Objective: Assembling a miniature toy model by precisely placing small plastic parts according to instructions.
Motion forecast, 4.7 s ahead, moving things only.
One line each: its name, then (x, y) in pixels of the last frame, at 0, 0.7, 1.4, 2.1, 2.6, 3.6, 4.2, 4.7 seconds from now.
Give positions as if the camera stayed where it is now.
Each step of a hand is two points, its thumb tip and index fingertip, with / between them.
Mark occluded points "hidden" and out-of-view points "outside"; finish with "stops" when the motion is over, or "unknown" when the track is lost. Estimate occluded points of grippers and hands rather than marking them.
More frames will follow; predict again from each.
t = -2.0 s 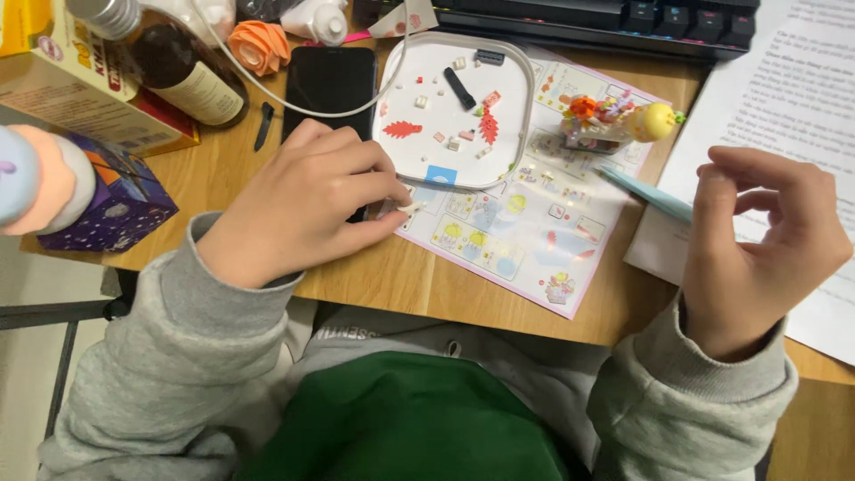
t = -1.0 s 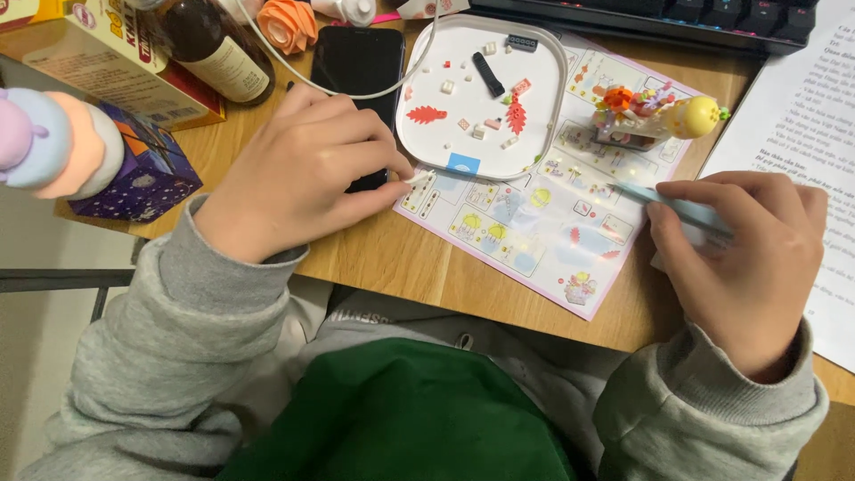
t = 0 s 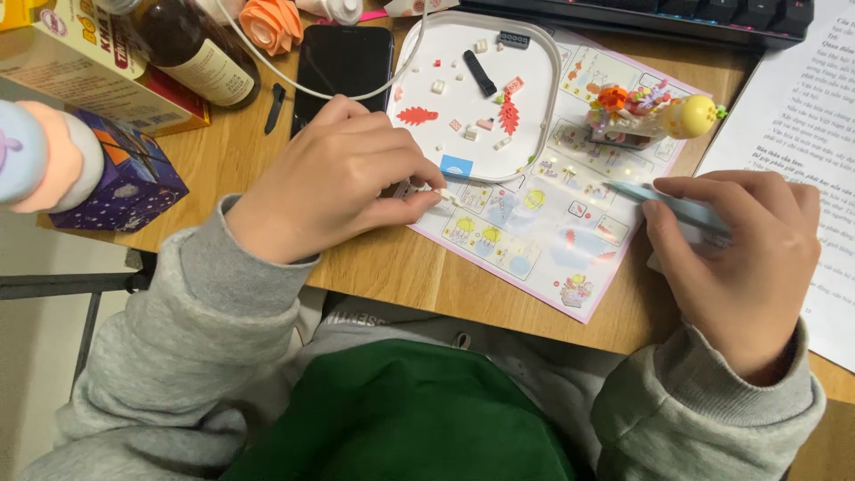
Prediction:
small white plastic piece: (446, 195) (511, 225) (609, 116) (622, 113) (634, 115) hidden hidden hidden
left hand: (434, 193)/(431, 183) (492, 214)/(494, 215) (599, 118)/(596, 111) (608, 101)/(585, 121) (603, 96)/(576, 124) (610, 78)/(585, 123) (619, 106)/(616, 108) (616, 101)/(606, 110)
right hand: (657, 204)/(663, 184) (677, 187)/(680, 195) (672, 190)/(672, 193) (672, 189)/(669, 190) (673, 190)/(672, 190) (675, 173)/(768, 44) (678, 153)/(634, 85) (668, 152)/(665, 82)

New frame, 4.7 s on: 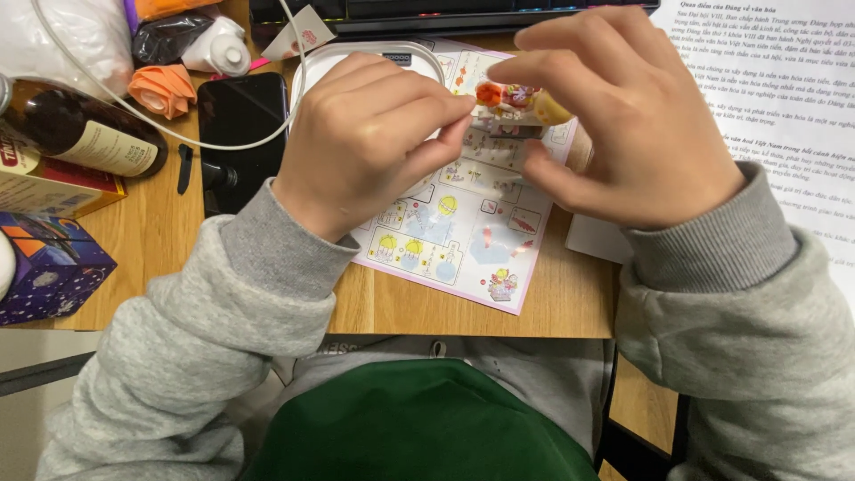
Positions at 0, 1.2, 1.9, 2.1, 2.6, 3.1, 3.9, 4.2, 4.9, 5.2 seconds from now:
miniature brick model with yellow ball top: (517, 107) (526, 107) (526, 107) (527, 108) (532, 107) (537, 107) stops
left hand: (464, 104)/(456, 115) (478, 158)/(488, 152) (481, 163)/(488, 159) (482, 163)/(489, 159) (487, 165)/(495, 161) (486, 160)/(491, 151) (486, 107)/(478, 125) (487, 99)/(456, 135) (472, 81)/(450, 141) (476, 84)/(453, 140)
right hand: (528, 141)/(502, 78) (530, 101)/(525, 83) (519, 91)/(535, 77) (525, 95)/(529, 69) (534, 92)/(520, 67) (503, 99)/(510, 85) (513, 101)/(523, 90) (513, 104)/(522, 90) (526, 97)/(522, 89) (529, 100)/(521, 90)

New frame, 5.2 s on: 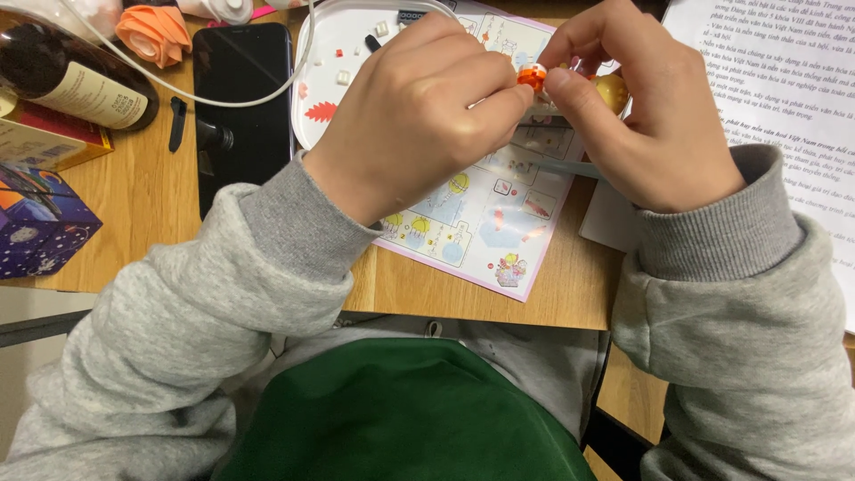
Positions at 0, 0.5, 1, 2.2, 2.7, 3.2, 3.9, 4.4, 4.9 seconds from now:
miniature brick model with yellow ball top: (568, 91) (561, 92) (560, 89) (552, 91) (551, 89) (545, 91) stops
left hand: (508, 54)/(476, 115) (515, 107)/(501, 89) (499, 93)/(485, 104) (504, 105)/(490, 106) (496, 97)/(488, 106) (495, 106)/(491, 99) unknown
right hand: (561, 77)/(553, 65) (556, 74)/(551, 63) (547, 77)/(545, 64) (570, 53)/(544, 52) (571, 77)/(541, 56) (558, 72)/(529, 59) (568, 75)/(538, 53) (572, 76)/(540, 56) (563, 72)/(526, 57)

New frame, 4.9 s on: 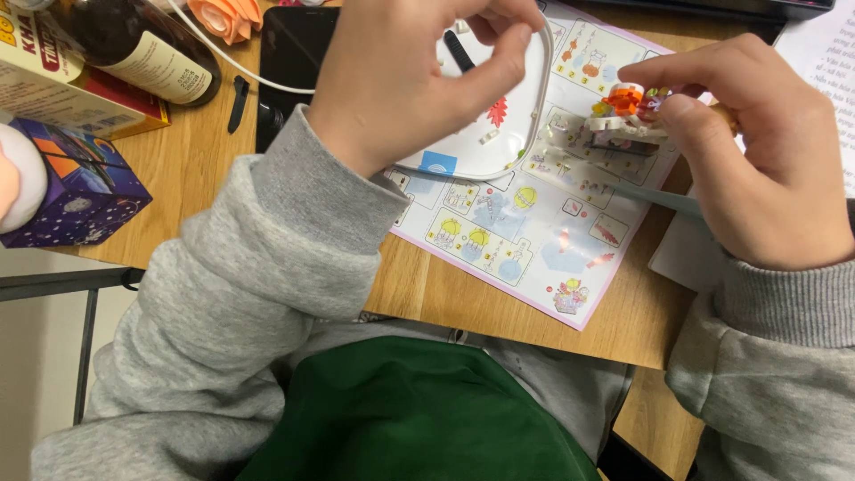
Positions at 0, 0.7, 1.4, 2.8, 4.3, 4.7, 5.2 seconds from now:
miniature brick model with yellow ball top: (641, 115) (646, 118) (662, 117) (655, 125) (654, 133) (651, 132) (659, 123)
left hand: (518, 27)/(532, 33) (595, 107)/(613, 89) (610, 122)/(641, 91) (609, 133)/(612, 124) (595, 140)/(603, 132) (606, 133)/(606, 124) (577, 195)/(652, 62)
right hand: (674, 96)/(631, 74) (702, 88)/(649, 73) (706, 84)/(642, 77) (683, 95)/(642, 89) (685, 104)/(657, 92) (681, 101)/(659, 92) (682, 93)/(683, 64)

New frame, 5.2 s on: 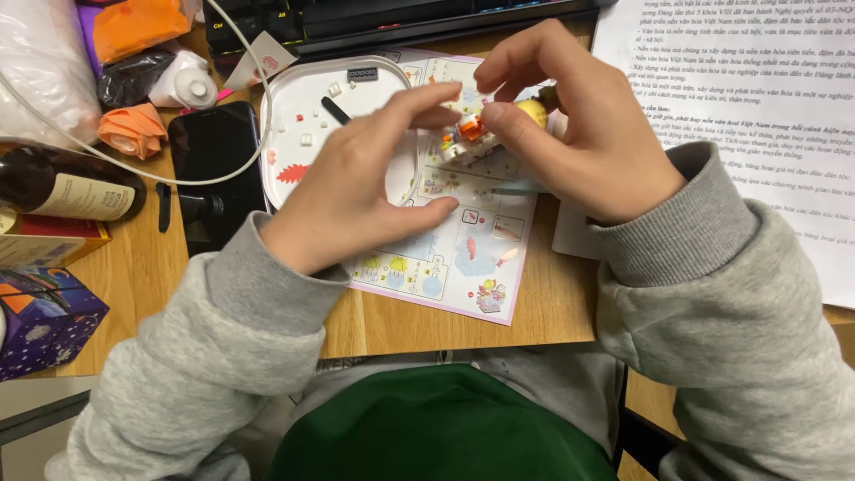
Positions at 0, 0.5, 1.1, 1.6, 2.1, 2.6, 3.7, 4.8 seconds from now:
miniature brick model with yellow ball top: (489, 131) (488, 151) (481, 154) (436, 108) (428, 176) (423, 195) (422, 199) (420, 181)
left hand: (455, 206)/(458, 87) (443, 163)/(437, 81) (487, 185)/(477, 102) (447, 154)/(425, 73) (434, 205)/(455, 135) (430, 179)/(457, 165) (428, 180)/(449, 166) (408, 170)/(405, 166)
right hand: (494, 103)/(489, 80) (512, 117)/(499, 44) (504, 114)/(472, 38) (496, 113)/(501, 71) (483, 164)/(488, 141) (488, 178)/(487, 179) (485, 183)/(487, 186) (492, 146)/(505, 138)

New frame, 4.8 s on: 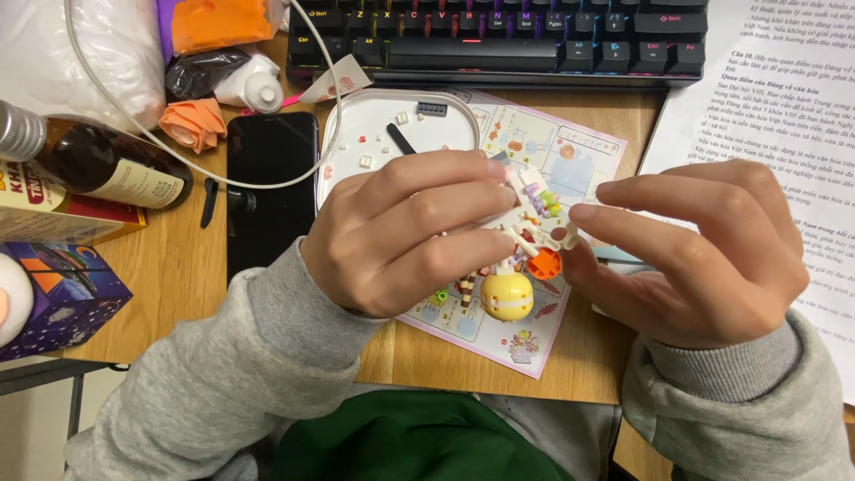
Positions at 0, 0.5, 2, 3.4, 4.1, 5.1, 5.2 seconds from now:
miniature brick model with yellow ball top: (513, 247) (486, 216) (494, 166) (549, 172) (541, 173) stops
left hand: (503, 234)/(501, 230) (506, 237)/(523, 197) (523, 200)/(514, 117) (512, 243)/(537, 115) (524, 198)/(537, 105) (341, 217)/(333, 148) (330, 214)/(330, 168)
right hand: (570, 214)/(588, 210) (555, 214)/(567, 171) (628, 146)/(601, 112) (640, 199)/(603, 123) (631, 200)/(587, 119) (669, 215)/(668, 193) (653, 233)/(646, 213)

